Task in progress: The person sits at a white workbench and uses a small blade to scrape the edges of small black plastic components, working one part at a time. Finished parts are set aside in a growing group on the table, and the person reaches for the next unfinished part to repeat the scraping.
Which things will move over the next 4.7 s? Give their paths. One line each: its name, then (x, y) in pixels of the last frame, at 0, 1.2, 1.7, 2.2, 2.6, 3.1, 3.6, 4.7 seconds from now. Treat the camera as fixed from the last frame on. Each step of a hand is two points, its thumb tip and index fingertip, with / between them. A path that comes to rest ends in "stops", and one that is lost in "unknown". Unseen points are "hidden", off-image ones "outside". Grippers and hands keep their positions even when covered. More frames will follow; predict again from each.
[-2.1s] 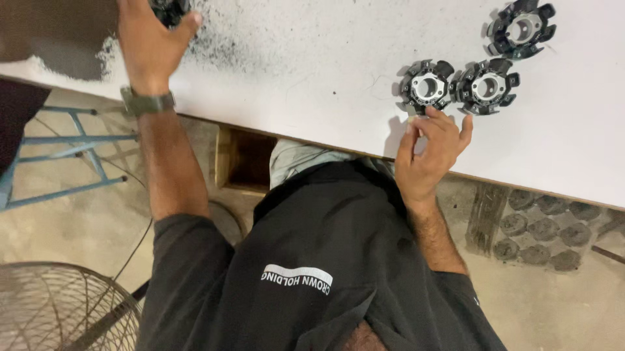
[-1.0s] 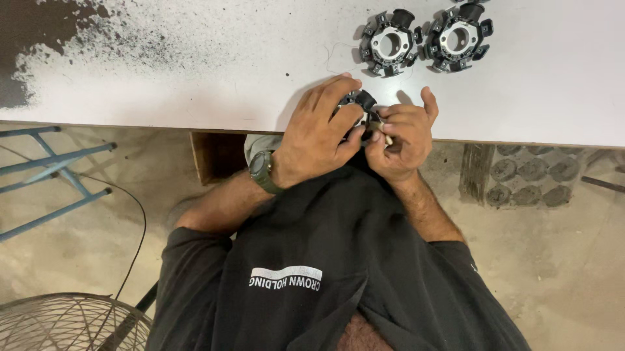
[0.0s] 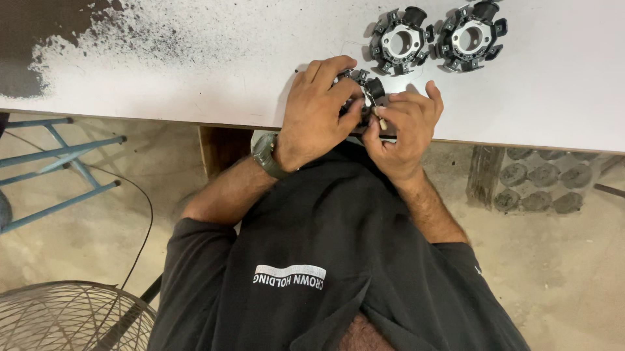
small scraping blade with taped handle: (378, 115) (379, 115) (378, 107) (388, 116) (389, 107) (376, 117) (375, 111) (393, 93)
black plastic stator with metal hub: (358, 96) (360, 97) (362, 96) (362, 99) (361, 101) (359, 108) (361, 106) (443, 81)
left hand: (357, 106)/(354, 95) (359, 101)/(356, 94) (362, 100)/(358, 93) (361, 99)/(356, 88) (355, 92)/(357, 83) (354, 100)/(359, 86) (346, 103)/(348, 92) outside
right hand: (375, 114)/(381, 110) (373, 112)/(381, 109) (378, 111)/(380, 109) (383, 111)/(390, 111) (383, 105)/(391, 102) (373, 117)/(381, 117) (372, 113)/(377, 112) (395, 108)/(398, 106)

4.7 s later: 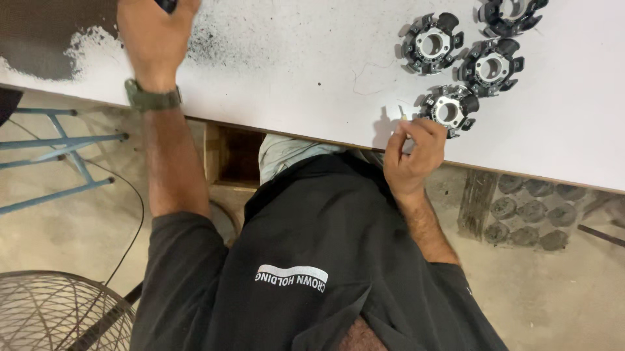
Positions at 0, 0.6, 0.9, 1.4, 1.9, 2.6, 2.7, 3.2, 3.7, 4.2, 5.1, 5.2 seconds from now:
small scraping blade with taped handle: (402, 117) (410, 122) (408, 121) (382, 130) (382, 136) (383, 137) (382, 137) (382, 136) (377, 130) (389, 128) (379, 132) (377, 133)
black plastic stator with metal hub: (164, 4) (352, 99) (369, 112) (363, 116) (364, 117) (364, 119) stops
left hand: (203, 10)/outside (359, 127)/(348, 54) (368, 135)/(382, 104) (360, 122)/(358, 112) (359, 122)/(360, 113) (360, 124)/(362, 117) (359, 125)/(361, 117) (365, 123)/(361, 117) (360, 124)/(357, 120) (365, 118)/(367, 99) (357, 112)/(362, 101) (356, 114)/(361, 102)
right hand: (402, 131)/(406, 129) (411, 129)/(418, 130) (407, 129)/(417, 134) (380, 133)/(387, 133) (377, 132)/(382, 129) (378, 133)/(383, 132) (378, 133)/(383, 132) (377, 132)/(382, 130) (376, 134)/(380, 132) (383, 129)/(390, 125) (374, 131)/(381, 129) (372, 133)/(379, 131)

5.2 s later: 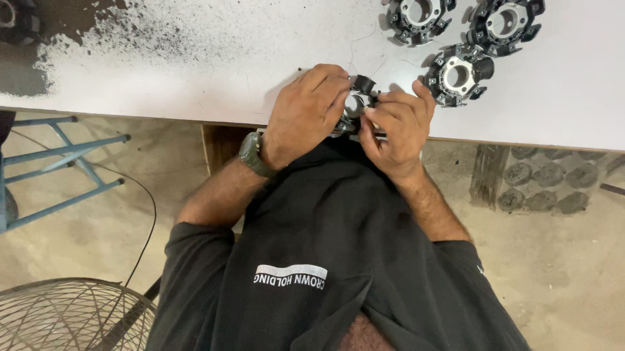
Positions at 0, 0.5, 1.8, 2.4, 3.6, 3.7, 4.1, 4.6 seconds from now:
small scraping blade with taped handle: (370, 113) (369, 108) (418, 81) (405, 90) (374, 117) stops
black plastic stator with metal hub: (353, 104) (354, 103) (478, 87) stops
black plastic stator with metal hub: (11, 16) (11, 16) (53, 25) (315, 81) (349, 100) stops
left hand: (344, 94)/(348, 82) (338, 104)/(338, 95) (123, 26)/outside (318, 106)/(343, 34) (351, 105)/(351, 93) (351, 105)/(351, 94) (357, 105)/(354, 97) (352, 100)/(350, 92)
right hand: (365, 112)/(371, 110) (365, 111)/(370, 108) (418, 90)/(426, 83) (400, 102)/(414, 95) (368, 111)/(375, 107) stops

